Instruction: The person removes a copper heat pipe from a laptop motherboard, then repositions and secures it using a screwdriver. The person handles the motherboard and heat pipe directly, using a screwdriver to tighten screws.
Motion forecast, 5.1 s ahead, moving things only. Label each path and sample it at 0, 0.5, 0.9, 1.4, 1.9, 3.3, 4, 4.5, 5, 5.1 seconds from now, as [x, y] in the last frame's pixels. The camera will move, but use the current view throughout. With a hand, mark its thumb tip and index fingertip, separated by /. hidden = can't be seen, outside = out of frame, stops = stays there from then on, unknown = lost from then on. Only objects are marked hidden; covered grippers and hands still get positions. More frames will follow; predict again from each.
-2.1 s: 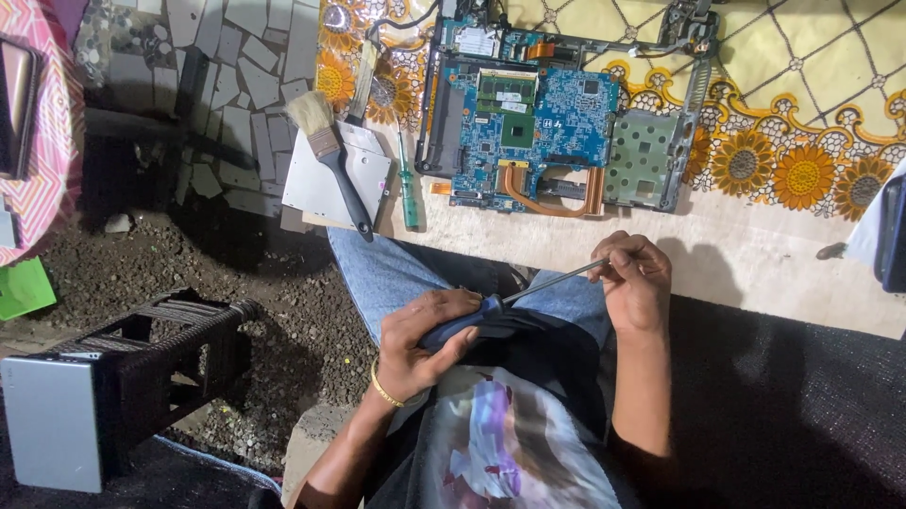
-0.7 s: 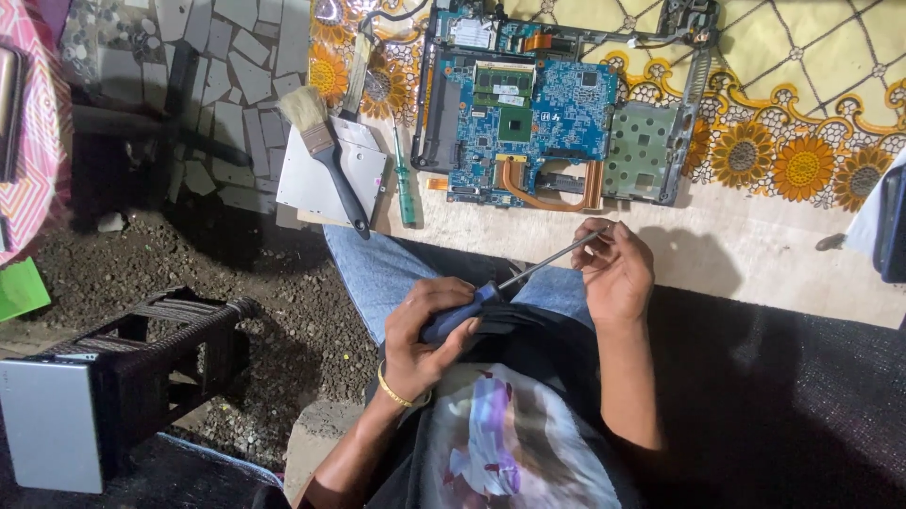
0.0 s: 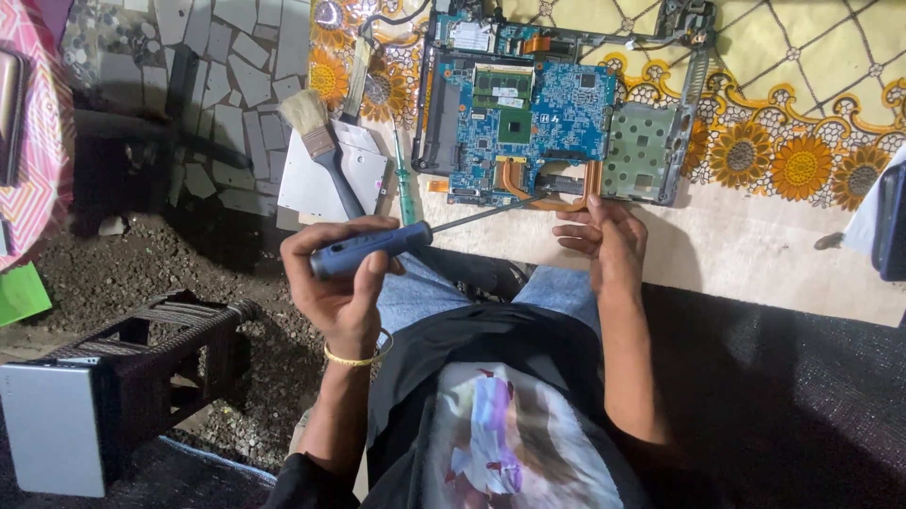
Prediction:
blue-handled screwdriver: [416, 235] [438, 195] [452, 192] [463, 186] [464, 184] [451, 175] [468, 169] [477, 154] [509, 151] [526, 158]
left hand: [382, 254]/[344, 232] [418, 207]/[384, 174] [446, 200]/[418, 165] [460, 192]/[435, 156] [461, 189]/[437, 152] [446, 179]/[417, 141] [479, 163]/[455, 123] [493, 150]/[466, 119] [542, 162]/[519, 124] [553, 167]/[545, 129]

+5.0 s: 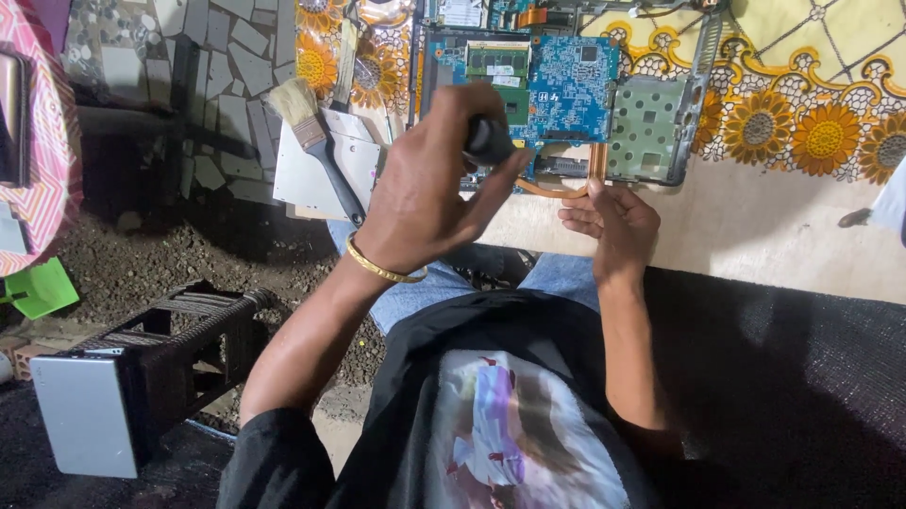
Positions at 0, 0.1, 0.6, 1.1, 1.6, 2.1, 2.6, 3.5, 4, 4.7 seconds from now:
blue-handled screwdriver: [490, 141] [508, 148] [519, 138] [536, 138] [547, 144] [552, 129] [568, 130] [570, 133] [573, 128] hidden
left hand: [527, 152]/[498, 112] [538, 157]/[526, 116] [530, 154]/[547, 100] [550, 156]/[588, 110] [572, 168]/[600, 126] [548, 161]/[600, 114] [573, 158]/[611, 122] [593, 167]/[613, 126] [560, 135]/[611, 88] [574, 153]/[618, 109]

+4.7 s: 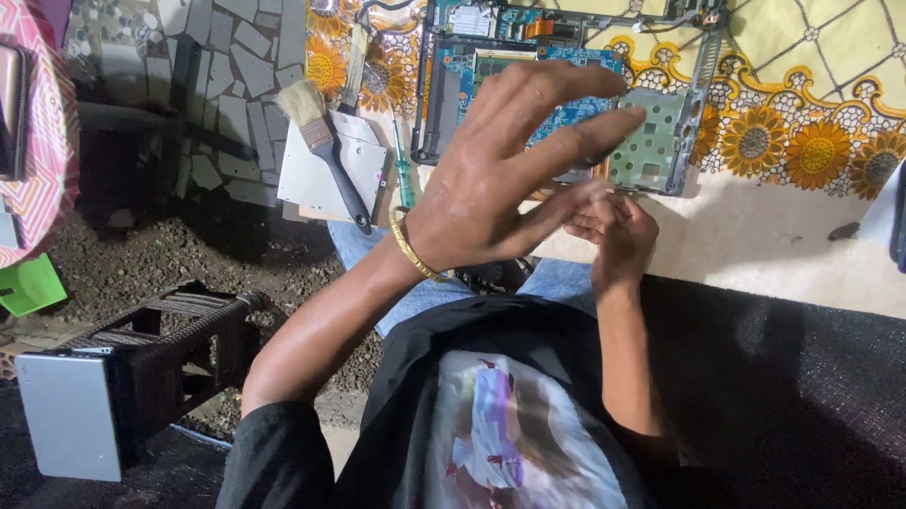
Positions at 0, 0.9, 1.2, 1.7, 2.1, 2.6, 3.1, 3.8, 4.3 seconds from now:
blue-handled screwdriver: hidden hidden [606, 142] [594, 135] [584, 130] [583, 121] [584, 128] [586, 137] [587, 108]
left hand: [586, 160]/[631, 119] [586, 152]/[624, 98] [589, 162]/[627, 100] [602, 181]/[617, 118] [587, 157]/[620, 124] [605, 173]/[619, 120] [575, 157]/[624, 114] [578, 146]/[619, 106] [583, 144]/[620, 105]

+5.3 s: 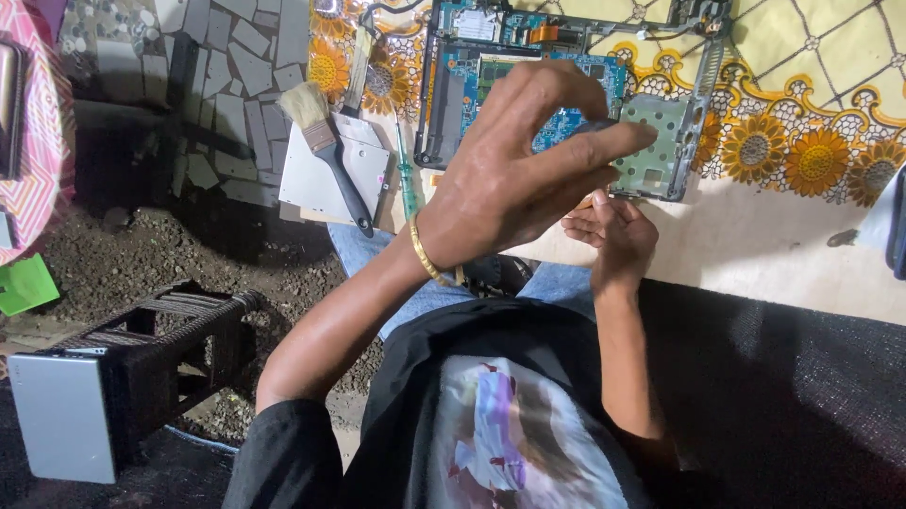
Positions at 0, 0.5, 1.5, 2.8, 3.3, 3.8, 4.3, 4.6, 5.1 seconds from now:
blue-handled screwdriver: [595, 131] [547, 142] [463, 160] [422, 283] [421, 284] [422, 284] [419, 284] [420, 284] [406, 282]
left hand: [612, 168]/[643, 127] [601, 176]/[637, 109] [493, 168]/[471, 92] [433, 238]/[430, 244] [431, 239]/[427, 246] [431, 238]/[429, 244] [426, 237]/[431, 240] [426, 237]/[430, 241] [407, 224]/[413, 234]
right hand: [599, 191]/[581, 206] [601, 193]/[586, 206] [602, 194]/[585, 204] [750, 181]/[763, 167] [777, 169]/[786, 163] [693, 217]/[721, 209] [658, 257]/[674, 242] [667, 269]/[680, 254] [619, 254]/[618, 261]

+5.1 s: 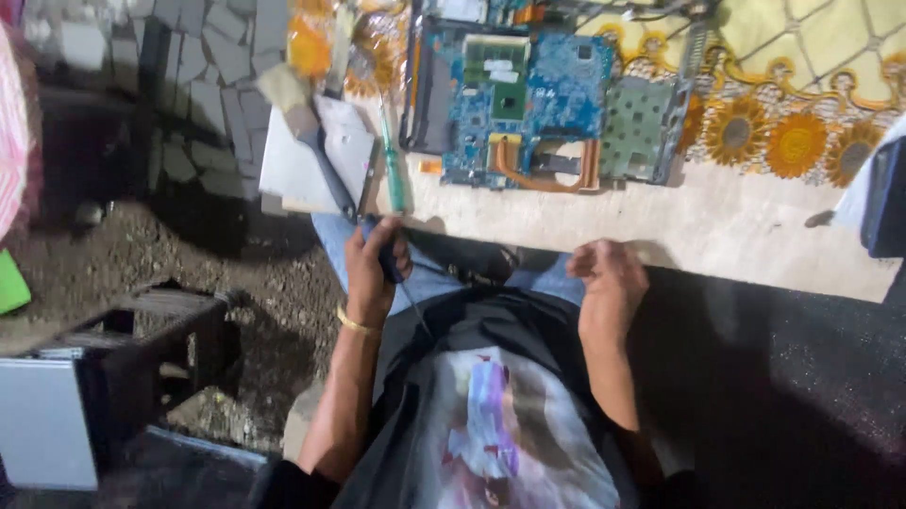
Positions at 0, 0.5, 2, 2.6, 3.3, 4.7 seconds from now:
blue-handled screwdriver: [394, 274] [405, 275] [435, 217] [476, 177] [433, 262] [424, 252]
blue laptop motherboard with copper heat pipe: [525, 107] [525, 107] [532, 85] [533, 86] [532, 104] [528, 105]
left hand: [392, 216]/[398, 226] [409, 220]/[417, 223] [350, 213]/[398, 209] [446, 198]/[444, 179] [365, 267]/[385, 256] [353, 258]/[379, 248]
right hand: [603, 240]/[603, 247] [591, 208]/[590, 203] [628, 103]/[613, 123] [628, 109]/[615, 124] [603, 165]/[610, 167] [560, 239]/[556, 226]

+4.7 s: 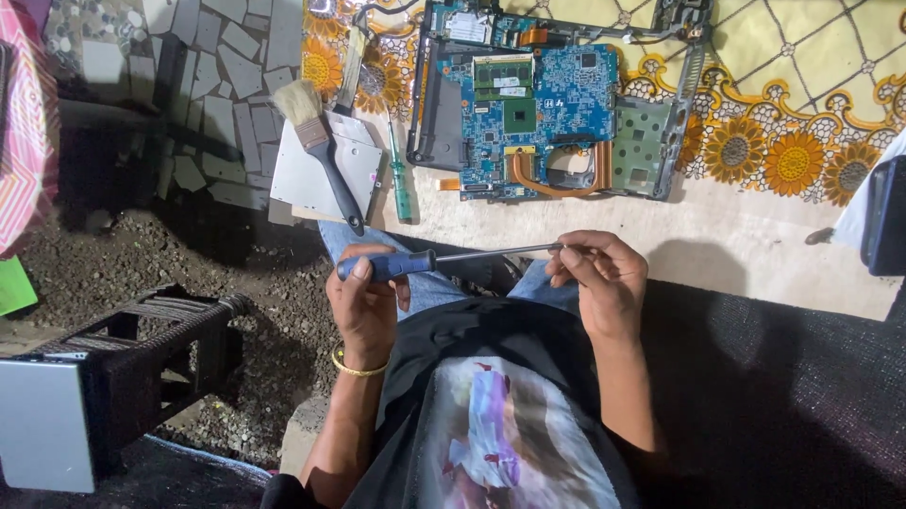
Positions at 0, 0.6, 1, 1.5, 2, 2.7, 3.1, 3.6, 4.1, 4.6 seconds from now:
blue-handled screwdriver: [432, 260] [439, 259] [439, 257] [439, 254] [438, 253] [452, 248] [469, 250] stops
left hand: [362, 263]/[387, 255] [374, 259]/[396, 253] [374, 258]/[396, 256] [375, 255]/[396, 255] [373, 254]/[396, 253] [386, 248]/[405, 247] [401, 251]/[420, 240] stops
right hand: [566, 251]/[563, 239] [654, 220]/[655, 221] [740, 189]/[748, 182] [733, 198]/[741, 187] [729, 180]/[739, 166] [717, 187]/[720, 182] [620, 209]/[632, 207] [592, 228]/[608, 213] [590, 234]/[604, 219] [586, 232]/[600, 220]

